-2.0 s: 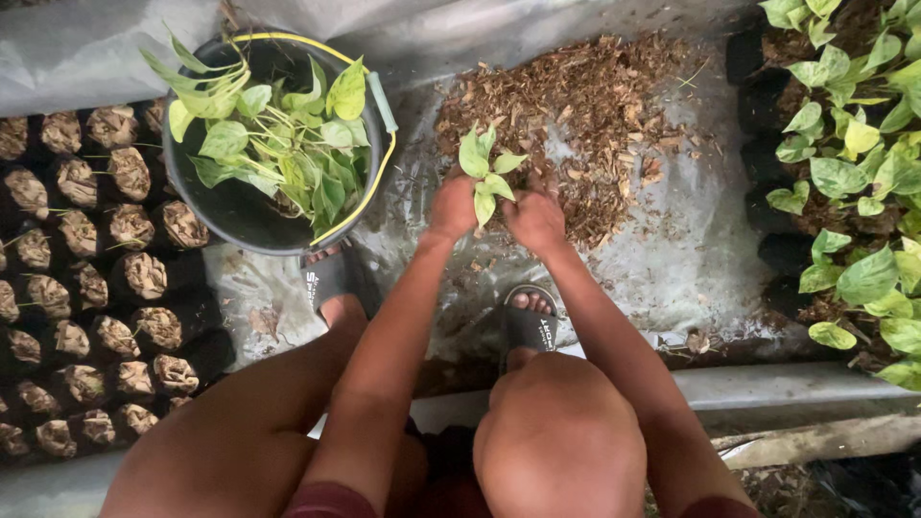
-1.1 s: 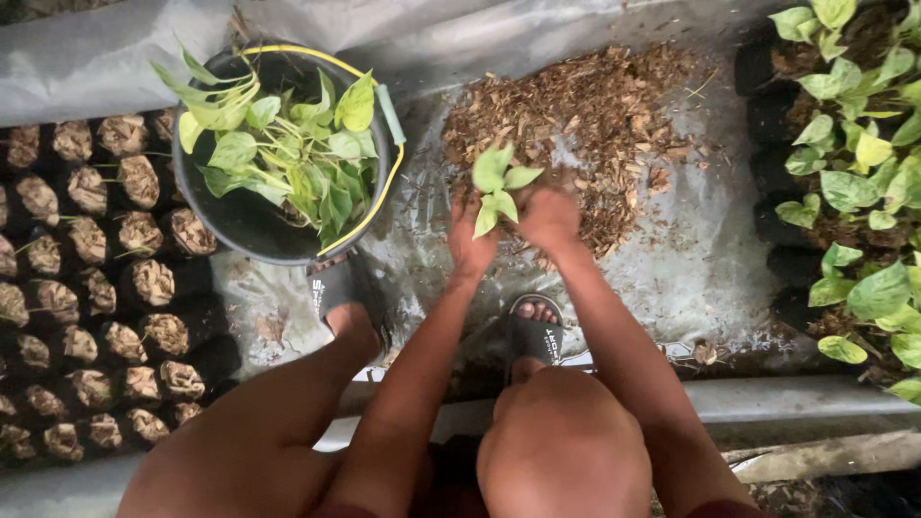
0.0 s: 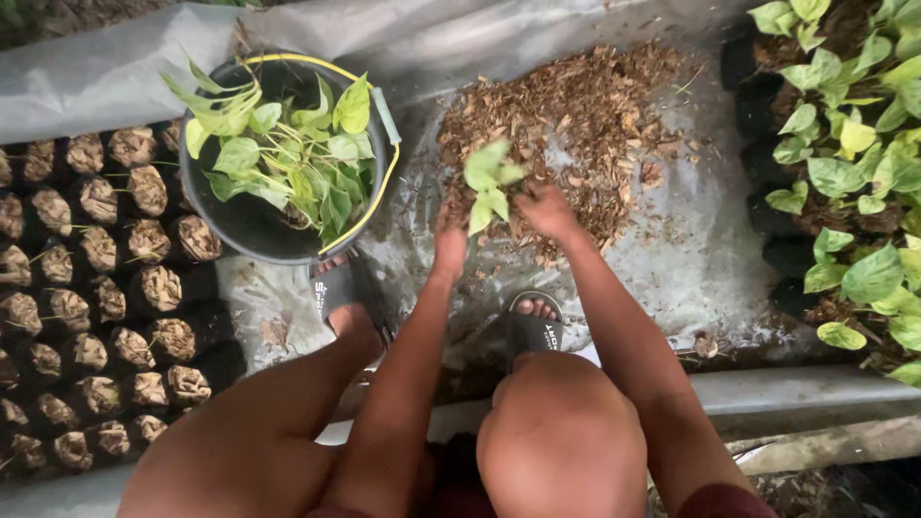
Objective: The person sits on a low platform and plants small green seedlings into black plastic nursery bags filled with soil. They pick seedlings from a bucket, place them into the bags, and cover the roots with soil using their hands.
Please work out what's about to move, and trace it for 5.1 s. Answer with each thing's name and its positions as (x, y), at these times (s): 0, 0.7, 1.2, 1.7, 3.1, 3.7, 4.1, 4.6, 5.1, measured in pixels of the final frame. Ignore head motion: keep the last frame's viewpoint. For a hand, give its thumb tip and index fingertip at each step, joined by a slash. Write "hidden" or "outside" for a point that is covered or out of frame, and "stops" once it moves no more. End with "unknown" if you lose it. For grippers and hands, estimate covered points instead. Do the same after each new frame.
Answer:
black nursery bag with leafy seedling: (489, 199) (660, 242) (839, 372) (880, 328) stops
filled black nursery bag: hidden hidden hidden hidden hidden (216, 256) (247, 284) (244, 368) (199, 352)
filled black nursery bag: hidden hidden hidden hidden (152, 254) (152, 254) (146, 259) (106, 369) (47, 352)
filled black nursery bag: hidden hidden hidden hidden hidden hidden hidden (247, 112) (87, 118)
left hand: (459, 202)/(454, 193) (556, 197)/(561, 206) (555, 244)/(542, 229) (496, 241)/(480, 224) (410, 204)/(425, 199) (217, 243)/(216, 233) (240, 267)/(236, 244) (236, 365)/(222, 353) (188, 347)/(174, 332)
right hand: (519, 200)/(522, 196) (594, 271)/(608, 243) (760, 371)/(783, 384) (770, 332)/(767, 342) (490, 112)/(473, 75) (333, 199)/(319, 174) (182, 161)/(184, 156) (262, 128)/(264, 116) (98, 116)/(124, 96)

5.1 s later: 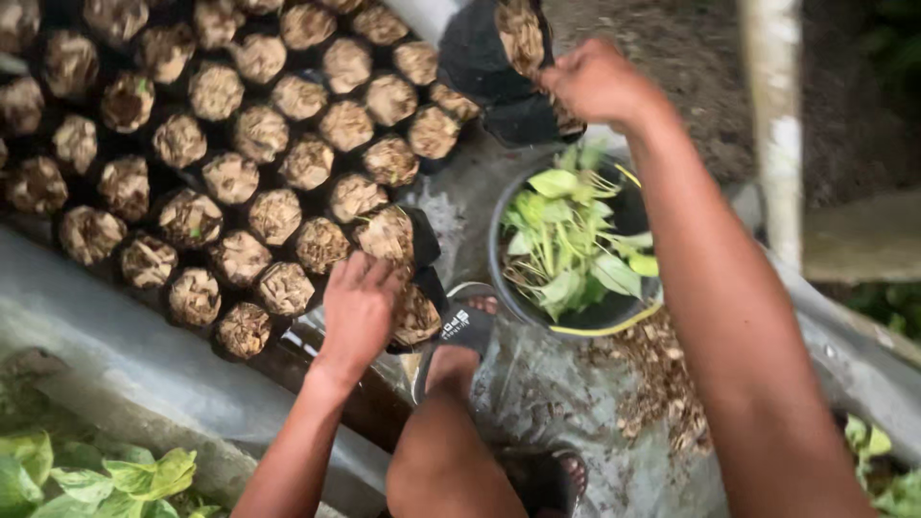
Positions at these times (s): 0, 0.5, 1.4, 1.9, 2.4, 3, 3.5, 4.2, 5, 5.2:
filled black nursery bag: (414, 312) (656, 394) (655, 416) (656, 375) (678, 367) (654, 359) (669, 367) (662, 364) (666, 371) (666, 371)
filled black nursery bag: (391, 239) (868, 358) (717, 392) (604, 307) (591, 301) stops
filled black nursery bag: (497, 43) (766, 326) (688, 485) stops
filled black nursery bag: (532, 115) (836, 357) outside stops
green seedling cutting: hidden hidden hidden hidden hidden hidden hidden (578, 194) (820, 348) (778, 364)
left hand: (398, 292)/(402, 269) (647, 332)/(670, 317) (662, 376)/(658, 351) (559, 311)/(550, 308) (540, 315)/(541, 318) (619, 349)/(610, 342) (646, 372)/(639, 354) (581, 218)/(579, 213) (741, 401)/(775, 398) (732, 407)/(758, 384)
right hand: (541, 75)/(559, 79) (836, 366)/(839, 375) (685, 458)/(689, 451) (659, 392)/(656, 382) (671, 373)/(669, 365) (658, 370)/(659, 368) (717, 378)/(732, 378) (665, 382)/(672, 364) (772, 394)/(776, 383) (758, 407)/(763, 396)

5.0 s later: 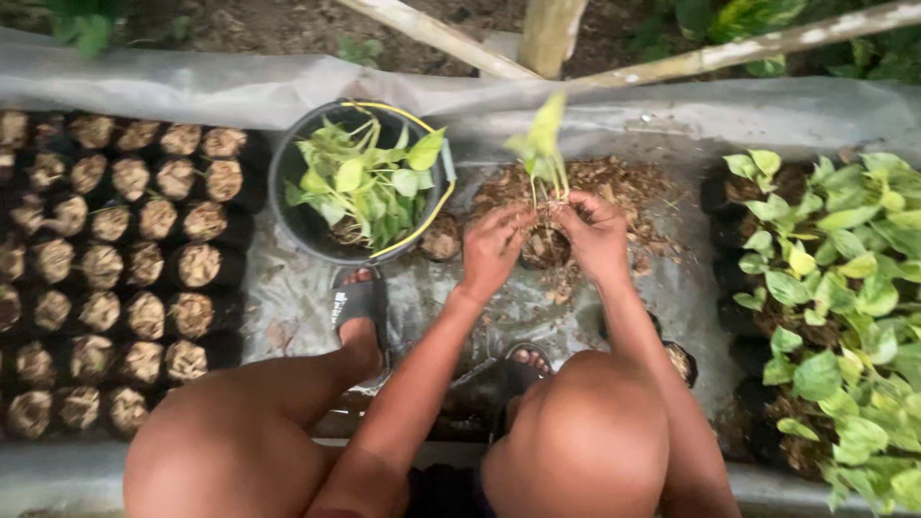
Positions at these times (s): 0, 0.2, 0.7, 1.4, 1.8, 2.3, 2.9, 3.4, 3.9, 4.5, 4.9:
green seedling cutting: (543, 151) (555, 183) (532, 234) (504, 246) (502, 255) (529, 253) (531, 252) (534, 247) (531, 257) (533, 253) (530, 261)
left hand: (521, 232)/(531, 211) (548, 240)/(545, 209) (555, 249)/(558, 226) (521, 257)/(520, 243) (522, 262)/(518, 253) (537, 257)/(535, 252) (538, 255)/(537, 245) (540, 250)/(540, 241) (537, 263)/(539, 250) (535, 255)/(538, 231) (534, 264)/(530, 243)
right hand: (558, 209)/(556, 198) (579, 225)/(578, 214) (572, 246)/(565, 234) (586, 256)/(585, 241) (557, 239)/(559, 243) (563, 251)/(558, 242) (590, 237)/(580, 210) (592, 252)/(602, 239) (567, 251)/(563, 237) (556, 259)/(554, 248) (587, 196)/(622, 159)

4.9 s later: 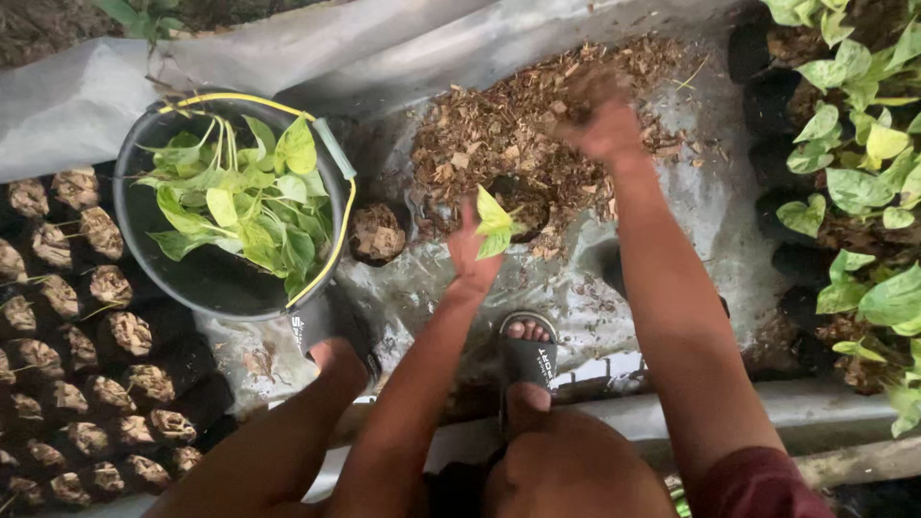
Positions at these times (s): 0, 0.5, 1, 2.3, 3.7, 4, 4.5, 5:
green seedling cutting: (495, 224) (489, 208) (483, 211) (506, 199) (511, 214) (502, 214) (490, 214) (478, 229)
left hand: (501, 226)/(491, 200) (503, 219)/(494, 200) (494, 219)/(490, 202) (511, 228)/(513, 205) (505, 222)/(497, 193) (504, 213)/(503, 183) (507, 209)/(492, 167) (490, 226)/(472, 174)
right hand: (551, 129)/(597, 59) (575, 204)/(581, 204) (519, 227)/(555, 190) (531, 236)/(536, 222) (524, 234)/(530, 217) (560, 229)/(579, 209) (558, 218)/(533, 168) (538, 230)/(531, 211)

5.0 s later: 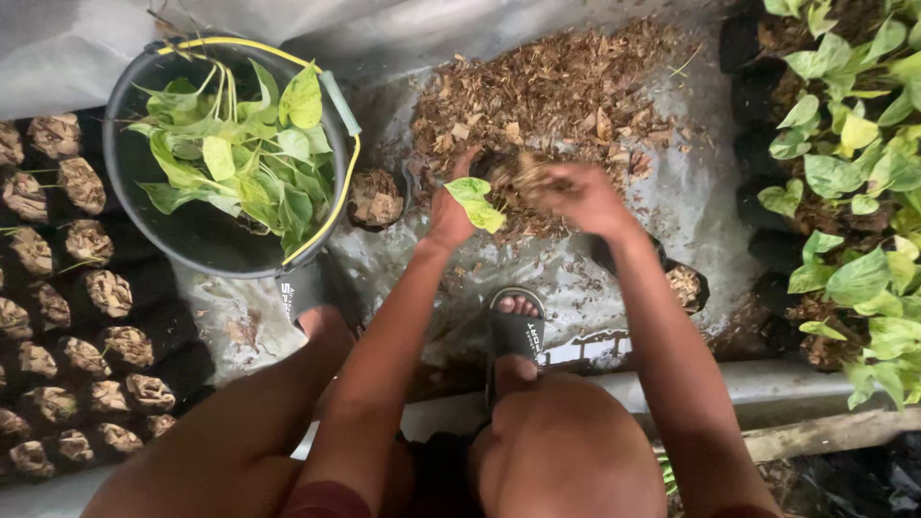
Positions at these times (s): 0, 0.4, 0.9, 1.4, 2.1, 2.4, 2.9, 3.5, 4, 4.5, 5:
filled black nursery bag: (497, 180) (489, 177) (497, 191) (500, 188) (506, 195) (524, 209) (509, 203) stops
green seedling cutting: (476, 203) (474, 204) (486, 208) (498, 183) (497, 186) (509, 208) (509, 170) (508, 156) (501, 169) stops
left hand: (488, 200)/(473, 147) (484, 198)/(476, 170) (484, 199)/(486, 183) (482, 192)/(481, 196) (478, 193)/(475, 196) (516, 215)/(503, 201) (507, 198)/(489, 188) (505, 191)/(491, 188) (508, 192)/(488, 157) (518, 190)/(494, 167) (498, 194)/(494, 170)
right hand: (537, 201)/(531, 182) (513, 190)/(511, 158) (516, 190)/(510, 176) (520, 171)/(514, 159) (513, 182)/(515, 169) (557, 207)/(558, 187) (518, 225)/(522, 214) (538, 211)/(539, 158) (524, 234)/(555, 190) (562, 228)/(565, 214) (528, 220)/(540, 188)

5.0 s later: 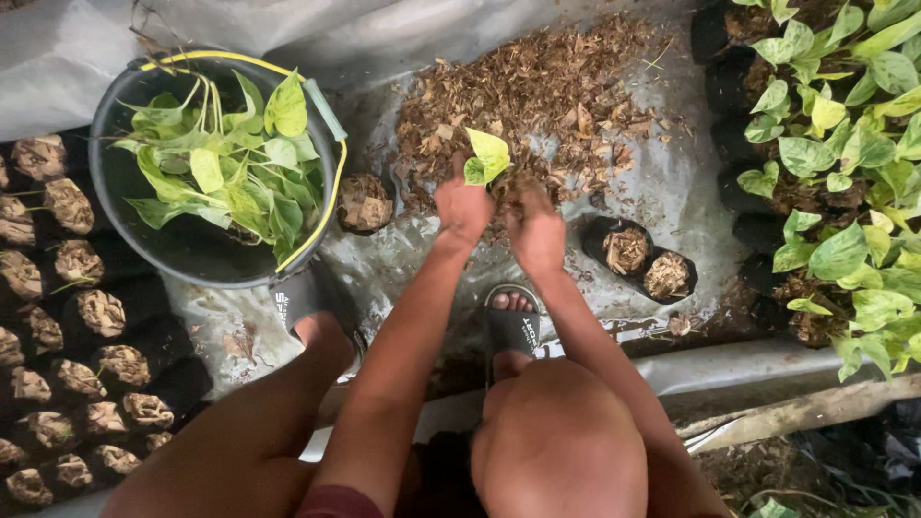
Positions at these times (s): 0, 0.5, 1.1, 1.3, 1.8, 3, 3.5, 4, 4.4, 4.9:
filled black nursery bag: (499, 197) (507, 195) (506, 201) (506, 192) (504, 180) (611, 121) (698, 51) (712, 20) stops
green seedling cutting: (486, 158) (513, 179) (495, 181) (502, 202) (499, 206) (653, 105) (723, 8) outside stops
left hand: (484, 187)/(478, 163) (500, 195)/(486, 161) (491, 208)/(490, 211) (492, 207)/(491, 209) (492, 207)/(490, 176) (517, 196)/(486, 146) (516, 279)/(522, 251) (482, 271)/(485, 250) (486, 272)/(494, 253) (485, 283)/(491, 261)
right hand: (513, 210)/(522, 177) (524, 190)/(527, 176) (518, 205)/(519, 192) (514, 202)/(516, 184) (525, 195)/(519, 170) (637, 148)/(630, 141) (713, 75)/(689, 81) (572, 89)/(609, 70) (552, 84)/(548, 79) (529, 150)/(544, 119)

